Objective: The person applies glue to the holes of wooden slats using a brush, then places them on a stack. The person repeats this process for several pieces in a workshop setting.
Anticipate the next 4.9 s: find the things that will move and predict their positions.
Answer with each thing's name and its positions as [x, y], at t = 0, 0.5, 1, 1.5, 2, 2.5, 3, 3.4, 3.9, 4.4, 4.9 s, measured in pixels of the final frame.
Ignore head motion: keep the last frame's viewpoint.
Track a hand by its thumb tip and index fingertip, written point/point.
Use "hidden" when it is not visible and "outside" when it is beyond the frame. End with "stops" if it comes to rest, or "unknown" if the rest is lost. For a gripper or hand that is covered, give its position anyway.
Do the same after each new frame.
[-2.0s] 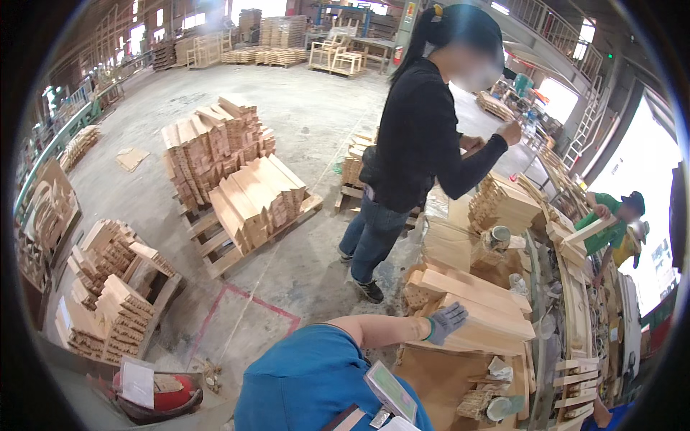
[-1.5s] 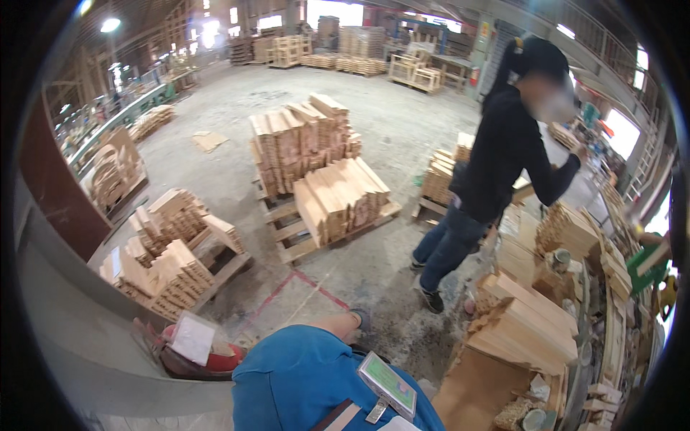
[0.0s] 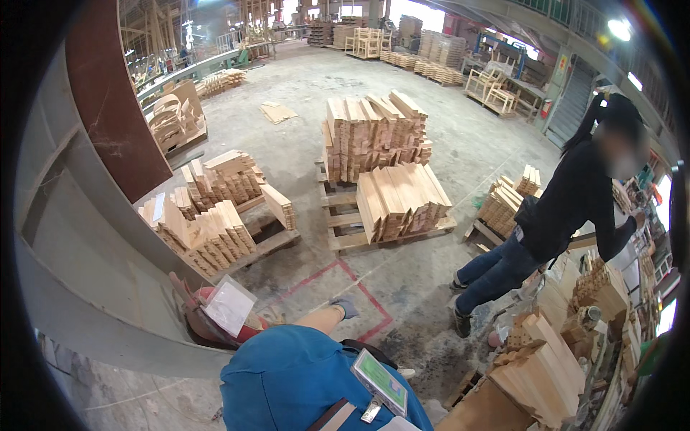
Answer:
left hand: [362, 314]/[354, 295] [363, 312]/[355, 298] [362, 310]/[356, 290] [357, 311]/[353, 295] [358, 316]/[351, 293] [354, 312]/[350, 299] [359, 321]/[351, 313] [358, 318]/[353, 313] [356, 320]/[357, 308] [354, 311]/[354, 285] [371, 318]/[360, 286]

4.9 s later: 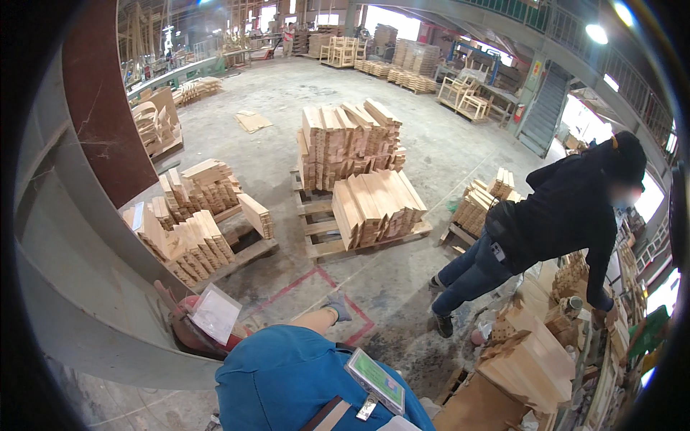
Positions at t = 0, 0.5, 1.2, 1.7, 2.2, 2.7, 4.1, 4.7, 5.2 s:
left hand: [353, 319]/[339, 289] [354, 320]/[348, 304] [354, 331]/[348, 311] [386, 333]/[385, 308] [491, 352]/[507, 324] [526, 363]/[549, 346] [532, 368]/[552, 362] stops

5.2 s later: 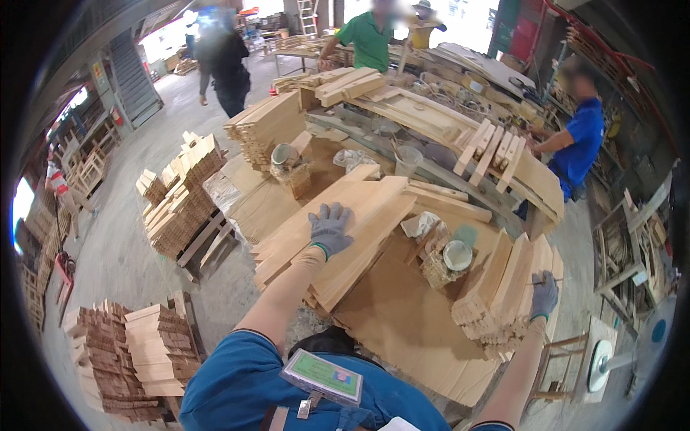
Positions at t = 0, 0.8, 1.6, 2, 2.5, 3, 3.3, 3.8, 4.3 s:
thin glue brush: [546, 281] [544, 281] [545, 280] [545, 283] [538, 283] [383, 283] [356, 270] [397, 282] [449, 296]
pair of wooden slats with drilled holes: [360, 228] [360, 228] [360, 228] [360, 228] [360, 228] [354, 234] [357, 228] [398, 244] [395, 245]
left hand: [349, 240]/[347, 210] [347, 240]/[344, 210] [343, 240]/[341, 211] [343, 242]/[343, 208] [296, 292]/[297, 271] [291, 265]/[294, 264] [319, 277]/[321, 277] [364, 238]/[378, 247] [396, 211]/[413, 223]
right hand: [535, 275]/[544, 272] [532, 275]/[542, 272] [535, 273]/[542, 272] [537, 274]/[543, 273] [535, 269]/[539, 262] [374, 281]/[376, 272] [349, 265]/[359, 259] [404, 288]/[403, 279] [463, 310]/[451, 297]

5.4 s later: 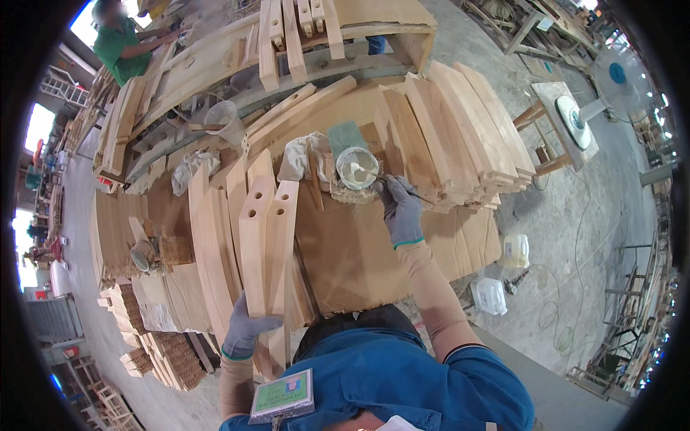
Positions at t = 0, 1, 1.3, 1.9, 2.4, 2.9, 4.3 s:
thin glue brush: [395, 185] [421, 253] [418, 255] [415, 260] [399, 283] [412, 226] [412, 274]
pair of wooden slats with drilled holes: [266, 264] [312, 279] [313, 283] [316, 283] [312, 280] stops
left hand: [281, 322]/[267, 285] [313, 359]/[299, 304] [316, 364]/[301, 308] [318, 367]/[304, 310] [316, 360]/[300, 305] [317, 355]/[299, 303] [316, 368]/[299, 313]
right hand: [393, 181]/[393, 177] [421, 243]/[420, 249] [414, 247]/[417, 251] [403, 265]/[414, 261] [385, 288]/[392, 290] [367, 252]/[381, 245] [402, 268]/[408, 267]

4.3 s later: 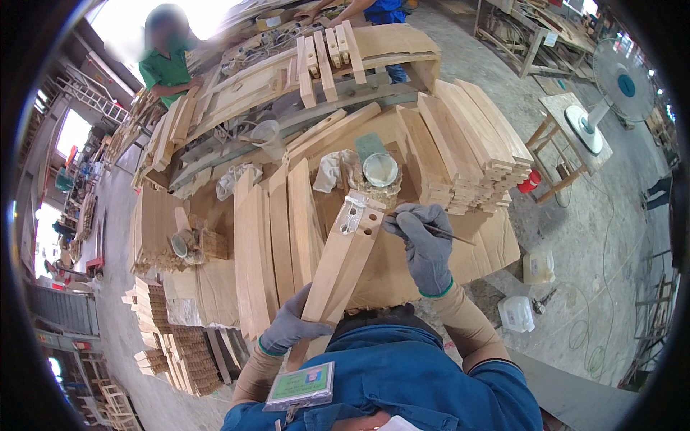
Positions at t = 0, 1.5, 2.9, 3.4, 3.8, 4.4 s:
thin glue brush: [418, 224] [406, 178] [410, 198] [405, 217] [413, 155] [384, 127]
pair of wooden slats with drilled holes: [337, 272] [304, 251] [319, 258] stops
left hand: [333, 332]/[324, 285] [309, 312]/[298, 274] [319, 319]/[311, 271] [319, 316]/[312, 270] [322, 315]/[315, 273] [320, 320]/[314, 274]
right hand: [409, 218]/[415, 218] [396, 174]/[399, 176] [404, 196]/[409, 194] [396, 221]/[405, 216] [382, 167]/[391, 166] [357, 152]/[375, 153]

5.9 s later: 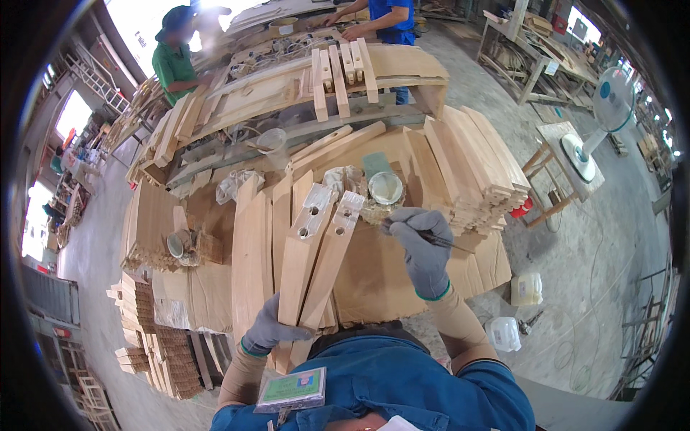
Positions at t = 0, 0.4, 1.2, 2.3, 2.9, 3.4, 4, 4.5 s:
thin glue brush: [423, 235] [420, 217] hidden hidden hidden hidden hidden [430, 185]
pair of wooden slats with drilled holes: [313, 269] [309, 258] [431, 66] [421, 68] stops
pair of wooden slats with round and oval holes: [422, 172] [422, 172] [422, 172] [422, 172] [426, 164] [422, 208] [384, 230] [309, 250]
left hand: [309, 338]/[307, 290] [307, 328]/[305, 281] [445, 85]/[427, 67] [412, 138]/[399, 141] [435, 194]/[429, 197] [404, 259]/[417, 244] [390, 266]/[378, 228] [310, 290]/[307, 265]
right hand: [397, 229]/[412, 226] [393, 206]/[404, 207] [445, 126]/[444, 95] [492, 92]/[486, 91] [551, 184]/[544, 179] [469, 207]/[465, 187] [382, 213]/[388, 183] [414, 185]/[414, 186]

